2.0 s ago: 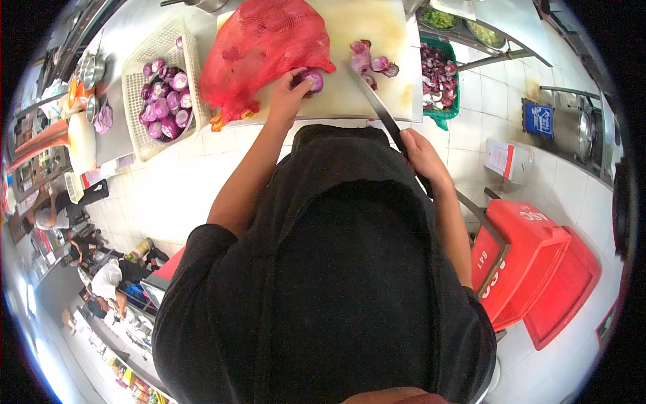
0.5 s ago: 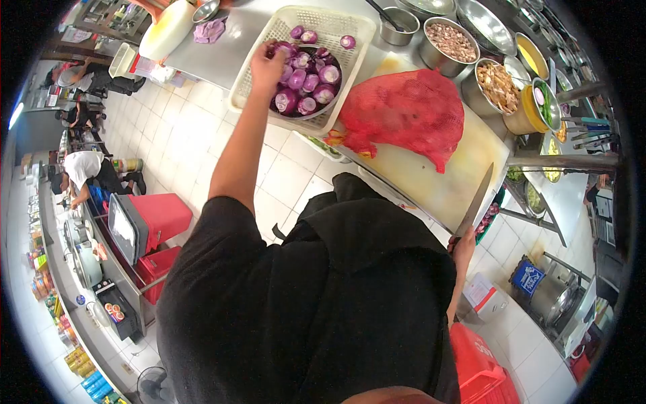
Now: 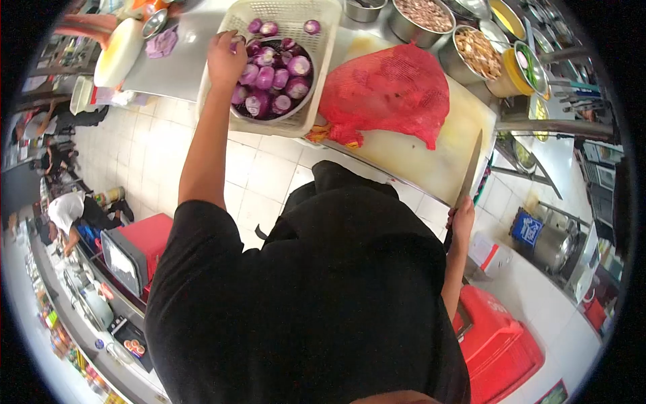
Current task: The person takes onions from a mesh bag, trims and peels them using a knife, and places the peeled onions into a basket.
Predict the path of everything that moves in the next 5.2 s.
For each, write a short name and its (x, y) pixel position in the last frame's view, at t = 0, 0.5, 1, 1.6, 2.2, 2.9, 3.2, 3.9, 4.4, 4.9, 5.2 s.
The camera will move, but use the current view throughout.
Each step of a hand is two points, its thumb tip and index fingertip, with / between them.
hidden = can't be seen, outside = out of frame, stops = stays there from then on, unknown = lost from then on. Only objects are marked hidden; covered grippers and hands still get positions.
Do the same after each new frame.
long kitchen knife with black handle: (465, 190) (465, 191) (469, 191) (426, 144) (473, 207) (472, 207) (458, 196) (470, 182) (481, 217) (466, 212) (471, 210)
peeled purple onion: (235, 45) (249, 30) stops
small purple onion: hidden hidden hidden hidden hidden hidden hidden hidden (414, 112) (395, 111) (444, 150)
red mesh bag of onions: (387, 96) (391, 94) (391, 90) (379, 80) (384, 84) (382, 85) (385, 84) (386, 87) (389, 89) (399, 95) (401, 100)
left hand: (240, 40)/(236, 31) (386, 103)/(390, 93) (410, 97)/(407, 74) (411, 112)/(397, 87) (419, 119)/(415, 94) (395, 104)/(403, 92) (395, 106)/(401, 91) (397, 106)/(400, 94) (419, 119)/(423, 111) (407, 121)/(395, 101) (443, 162)/(446, 140)
right hand: (468, 196)/(458, 201) (470, 196)/(457, 203) (471, 199)/(459, 204) (429, 133)/(419, 136) (466, 223)/(465, 216) (463, 226)/(469, 221) (451, 223)/(458, 215) (463, 201)/(468, 195) (474, 222)/(475, 220) (458, 234)/(458, 232) (466, 229)/(469, 218)

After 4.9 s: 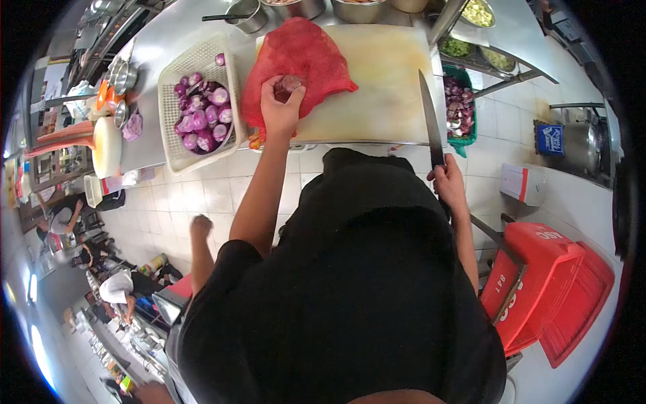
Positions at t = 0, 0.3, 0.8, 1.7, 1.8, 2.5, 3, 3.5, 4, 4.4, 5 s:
long kitchen knife with black handle: (435, 139) (434, 134) (431, 134) (423, 121) (418, 123) (412, 129) (406, 120) (402, 114) (413, 121) (415, 121) (409, 115)
small purple onion: (288, 87) (330, 90) (355, 105) (378, 100) (380, 99) (381, 99) (379, 98) (380, 101) (365, 94) (380, 97) (381, 97)
left hand: (301, 87)/(284, 79) (340, 101)/(321, 80) (362, 116)/(355, 96) (385, 108)/(378, 93) (387, 106)/(379, 91) (391, 105)/(381, 92) (390, 103)/(380, 91) (379, 108)/(374, 92) (368, 99)/(357, 91) (387, 94)/(377, 89) (387, 93)/(381, 92)
right hand: (438, 167)/(437, 165) (439, 156)/(439, 144) (438, 161)/(442, 135) (435, 154)/(436, 124) (431, 157)/(431, 127) (429, 169)/(424, 137) (422, 154)/(416, 123) (415, 142)/(410, 115) (428, 150)/(422, 119) (430, 154)/(426, 122) (426, 148)/(419, 117)

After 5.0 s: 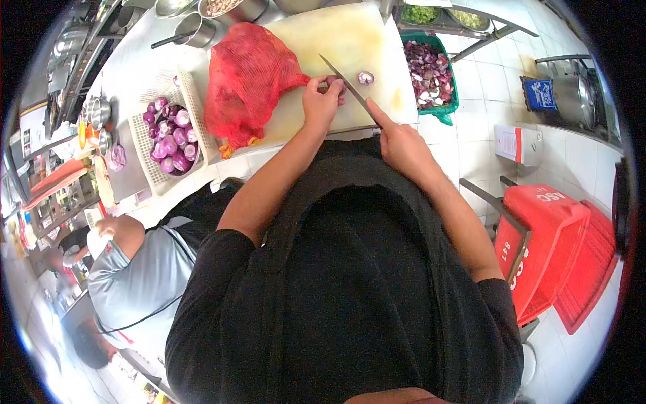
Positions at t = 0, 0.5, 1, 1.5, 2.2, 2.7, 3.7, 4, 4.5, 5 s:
long kitchen knife with black handle: (361, 101) (354, 92) (358, 95) (364, 90) (356, 81) (357, 95) (363, 75) (352, 72) (356, 73) (360, 73)
small purple onion: (334, 86) (335, 84) (334, 85) (321, 85) (337, 89) (326, 86) (346, 95) (343, 95) (348, 93) (348, 92)
left hand: (339, 80)/(334, 80) (341, 81)/(333, 79) (337, 81)/(330, 75) (312, 86)/(314, 74) (323, 88)/(331, 74) (319, 88)/(322, 75) (330, 93)/(351, 87) (331, 92)/(350, 88) (336, 90)/(355, 81) (338, 92)/(350, 80)
right hand: (386, 132)/(373, 100) (374, 121)/(362, 91) (375, 119)/(366, 92) (380, 106)/(371, 114) (371, 87)/(360, 107) (372, 106)/(366, 109) (384, 100)/(355, 84) (376, 96)/(353, 90) (379, 97)/(356, 85) (378, 86)/(373, 115)

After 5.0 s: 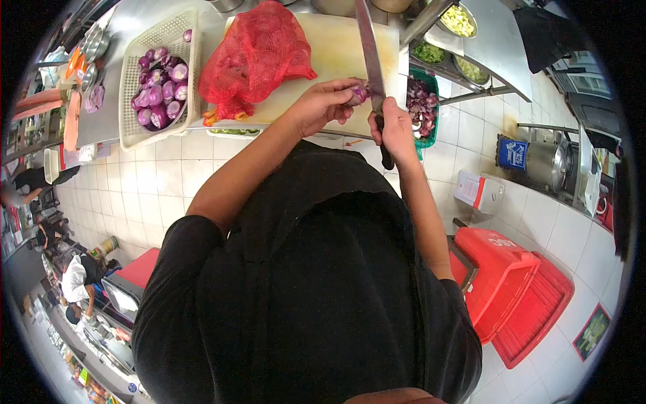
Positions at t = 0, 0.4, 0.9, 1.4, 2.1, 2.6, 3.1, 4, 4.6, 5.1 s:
long kitchen knife with black handle: (376, 81) (383, 80) (376, 79) (384, 82) (335, 87) (336, 88) (339, 81) (335, 70) (371, 83) (373, 86)
small purple onion: (357, 94) (356, 93) (356, 95) (354, 102) (356, 99) (348, 96) (348, 95) (339, 91) (339, 87) (345, 88)
left hand: (351, 90)/(361, 85) (348, 89)/(361, 82) (346, 90)/(362, 87) (343, 94)/(363, 92) (336, 91)/(351, 95) (341, 101)/(350, 91) (340, 97)/(348, 89) (337, 92)/(346, 80) (334, 89)/(340, 75) (339, 87)/(345, 75)
right hand: (389, 97)/(373, 121) (395, 97)/(374, 109) (388, 95)/(367, 115) (394, 96)/(382, 120) (361, 119)/(366, 93) (361, 120)/(363, 95) (361, 112)/(360, 91) (358, 102)/(353, 90) (384, 90)/(372, 89) (386, 88)/(363, 101)

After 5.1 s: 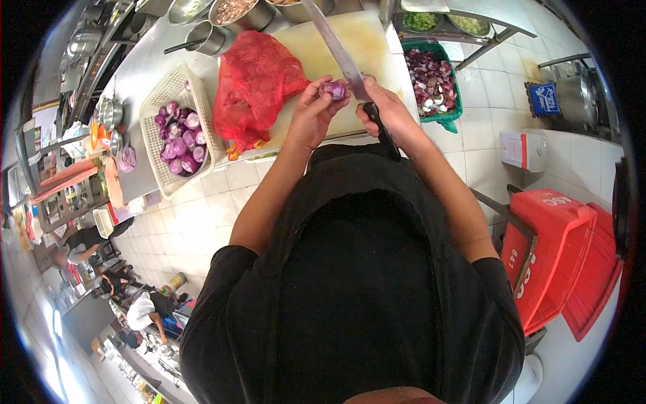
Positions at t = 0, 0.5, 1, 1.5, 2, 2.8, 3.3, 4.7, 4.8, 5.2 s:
long kitchen knife with black handle: (355, 80) (345, 80) (349, 87) (345, 82) (345, 80) (352, 88) (346, 85) (344, 85) (340, 86) (338, 89)
left hand: (327, 93)/(331, 78) (337, 97)/(332, 81) (332, 99)/(330, 86) (330, 91)/(329, 82) (328, 95)/(327, 85) (330, 94)/(333, 87) (328, 96)/(332, 87) (331, 98)/(331, 86) (333, 98)/(332, 85) (333, 108)/(333, 94)
right hand: (368, 78)/(353, 98) (357, 79)/(351, 104) (357, 83)/(351, 104) (359, 85)/(349, 101) (355, 83)/(354, 105) (364, 83)/(357, 109) (356, 83)/(352, 107) (354, 80)/(352, 103) (350, 82)/(351, 106) (347, 87)/(355, 110)

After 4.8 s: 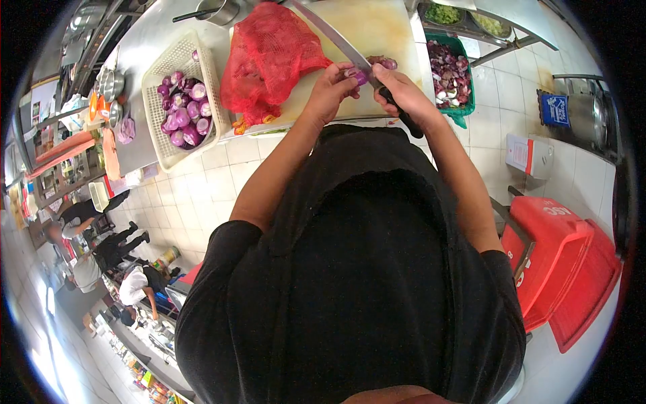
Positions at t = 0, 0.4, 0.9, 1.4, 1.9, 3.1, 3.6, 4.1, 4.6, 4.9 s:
long kitchen knife with black handle: (364, 67) (360, 69) (357, 65) (364, 66) (358, 59) (358, 70) (360, 71) (329, 83) (373, 61) (385, 73)
small purple onion: (355, 77) (352, 83) (349, 78) (348, 76) (350, 78) (348, 84) (347, 88) (343, 85) (342, 82) (322, 78)
left hand: (354, 79)/(353, 65) (352, 89)/(352, 74) (345, 75)/(347, 69) (341, 71)/(347, 67) (343, 73)/(348, 68) (350, 87)/(349, 77) (349, 92)/(348, 81) (346, 90)/(345, 79) (341, 89)/(341, 75) (321, 86)/(317, 72)
right hand: (376, 65)/(373, 88) (371, 69)/(376, 93) (367, 73)/(363, 88) (378, 68)/(368, 68) (370, 65)/(368, 83) (371, 71)/(367, 85) (370, 73)/(372, 92) (345, 100)/(351, 77) (380, 60)/(382, 82) (395, 81)/(396, 91)

